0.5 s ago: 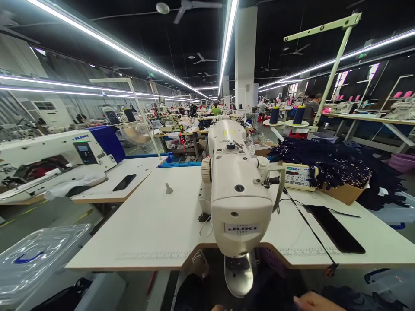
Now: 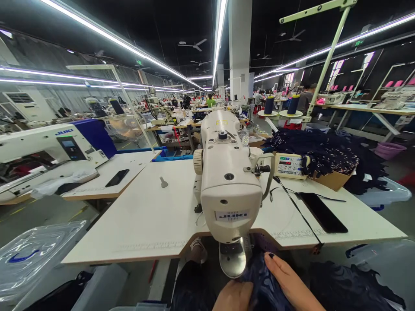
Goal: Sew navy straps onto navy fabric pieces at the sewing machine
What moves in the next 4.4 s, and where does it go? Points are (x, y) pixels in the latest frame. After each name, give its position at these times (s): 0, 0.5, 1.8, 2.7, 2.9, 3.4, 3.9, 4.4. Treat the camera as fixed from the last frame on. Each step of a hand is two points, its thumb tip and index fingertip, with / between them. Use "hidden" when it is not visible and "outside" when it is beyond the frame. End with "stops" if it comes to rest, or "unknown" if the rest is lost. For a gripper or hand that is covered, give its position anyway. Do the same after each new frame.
navy fabric piece: (261, 283) (259, 292) (248, 288) (253, 285) (253, 285) (251, 285) (251, 282) (248, 279)
right hand: (265, 255)/(264, 271) (253, 258)/(254, 270) (242, 240)/(244, 248) (242, 234)/(237, 232) (243, 236)/(239, 235) (242, 235)/(236, 237) (244, 234)/(246, 243) (244, 241)/(247, 243)

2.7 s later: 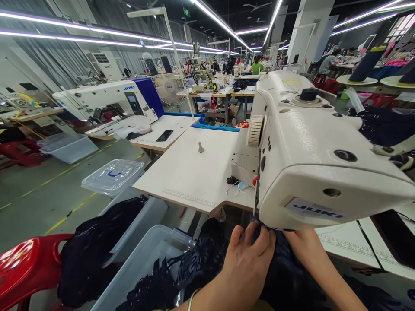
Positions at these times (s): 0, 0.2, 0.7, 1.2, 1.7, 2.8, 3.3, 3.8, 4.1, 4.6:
navy fabric piece: (284, 268) (283, 268) (281, 267) (283, 265) (279, 261) (277, 253) (281, 254) (274, 262) (270, 265) (274, 264)
navy strap: outside outside outside outside outside outside (410, 218) (361, 218) (339, 230) (299, 229)
left hand: (266, 248)/(272, 232) (266, 247)/(271, 232) (262, 244)/(269, 231) (280, 267)/(276, 233) (274, 261)/(276, 238) (262, 251)/(273, 234) (263, 249)/(279, 234) (264, 257)/(265, 247) (253, 262)/(270, 243) (274, 262)/(262, 233)
right hand: (279, 219)/(270, 213) (280, 220)/(272, 216) (278, 219)/(269, 218) (282, 219)/(280, 227) (280, 225)/(282, 228) (321, 206)/(317, 206) (410, 223)/(414, 220) (367, 228)/(369, 226) (357, 227)/(356, 226) (293, 229)/(280, 238)

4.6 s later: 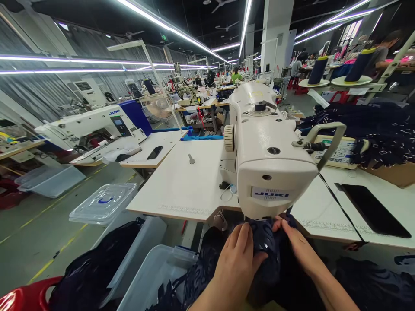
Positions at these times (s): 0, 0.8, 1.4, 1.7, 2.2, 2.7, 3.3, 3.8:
navy fabric piece: (267, 255) (272, 267) (268, 270) (264, 271) (263, 267) (258, 268) (258, 270) (262, 270)
navy strap: (285, 219) (305, 225) (286, 215) (280, 219) (277, 218) (278, 219) (278, 219) hidden
left hand: (265, 252)/(253, 229) (264, 249)/(264, 234) (263, 246)/(267, 239) (258, 244)/(264, 238) (265, 248)/(269, 241) (261, 245)/(263, 238) (263, 247)/(266, 241) (263, 245)/(266, 234)
right hand: (280, 220)/(272, 231) (307, 213)/(295, 223) (273, 218)/(270, 216) (267, 223)/(268, 225) (266, 223)/(271, 227) (265, 221)/(262, 218) (265, 222)/(263, 219) (266, 208)/(266, 207)

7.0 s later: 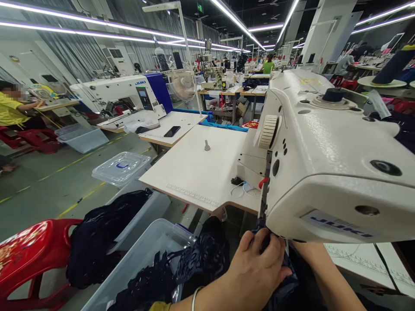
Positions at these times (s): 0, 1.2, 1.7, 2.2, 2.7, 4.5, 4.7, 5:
navy fabric piece: (290, 287) (288, 282) (289, 289) (291, 305) (285, 289) (320, 286) (320, 285) (279, 269)
left hand: (290, 270)/(285, 240) (289, 269)/(280, 241) (288, 270)/(287, 241) (284, 305)/outside (275, 269)/(285, 255) outside/(288, 248) (299, 303)/(287, 250) (249, 249)/(258, 234)
right hand: (279, 218)/(281, 224) (287, 228)/(286, 239) unknown

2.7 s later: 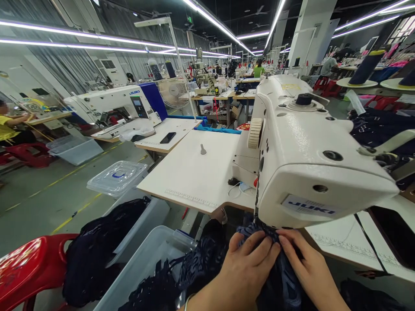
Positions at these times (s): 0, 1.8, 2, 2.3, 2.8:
navy fabric piece: (280, 276) (311, 270) (313, 271) (274, 259) (277, 262)
left hand: (271, 259)/(279, 245) (313, 307)/(282, 239) (294, 288)/(281, 240) (246, 242)/(254, 228) (259, 250)/(273, 244)

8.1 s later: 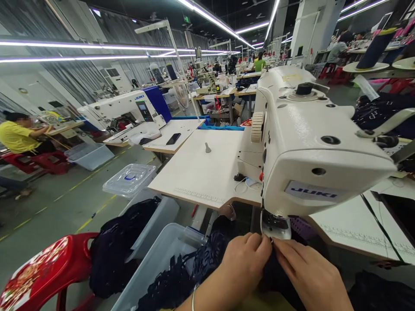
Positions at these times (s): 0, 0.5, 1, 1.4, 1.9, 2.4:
navy fabric piece: (272, 276) (279, 280) (280, 278) (287, 277) (277, 267) (286, 276)
left hand: (262, 247)/(269, 246) (270, 249)/(274, 241) (272, 250)/(275, 256) (279, 257)/(279, 259) (269, 250)/(272, 242) (289, 265)/(283, 262)
right hand: (283, 251)/(273, 240) (285, 255)/(277, 246) (288, 253)/(279, 245) (299, 249)/(290, 236) (291, 257)/(288, 264) (287, 256)/(283, 260)

